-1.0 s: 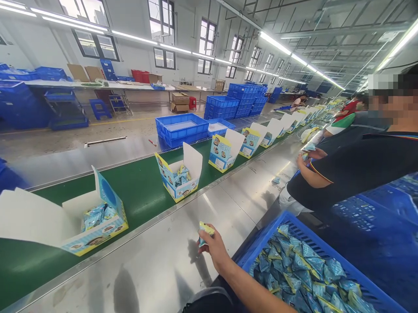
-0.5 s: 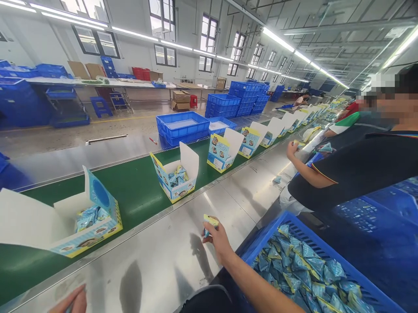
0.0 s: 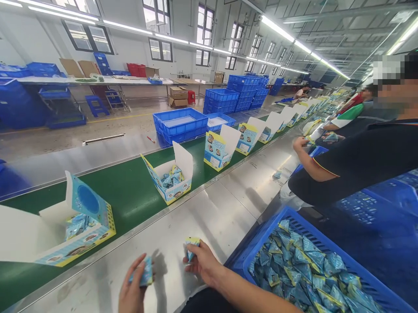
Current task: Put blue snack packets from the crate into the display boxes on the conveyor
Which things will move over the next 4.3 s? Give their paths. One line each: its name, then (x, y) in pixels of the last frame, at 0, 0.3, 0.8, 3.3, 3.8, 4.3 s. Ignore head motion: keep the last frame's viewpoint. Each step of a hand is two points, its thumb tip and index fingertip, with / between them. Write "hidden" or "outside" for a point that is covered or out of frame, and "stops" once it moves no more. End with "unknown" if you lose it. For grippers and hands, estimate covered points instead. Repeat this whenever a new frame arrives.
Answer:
blue and yellow snack packet: (192, 248) (195, 246) (233, 211) hidden hidden hidden
blue and yellow snack packet: (145, 272) (199, 260) (233, 224) hidden hidden hidden
left hand: (145, 260)/(145, 256) (199, 269)/(200, 248) (193, 264)/(186, 247) (206, 249)/(203, 241) (191, 272)/(191, 259) (160, 306)/(171, 286)
right hand: (186, 245)/(189, 245) (194, 243)/(191, 251) (233, 208)/(232, 210) unknown

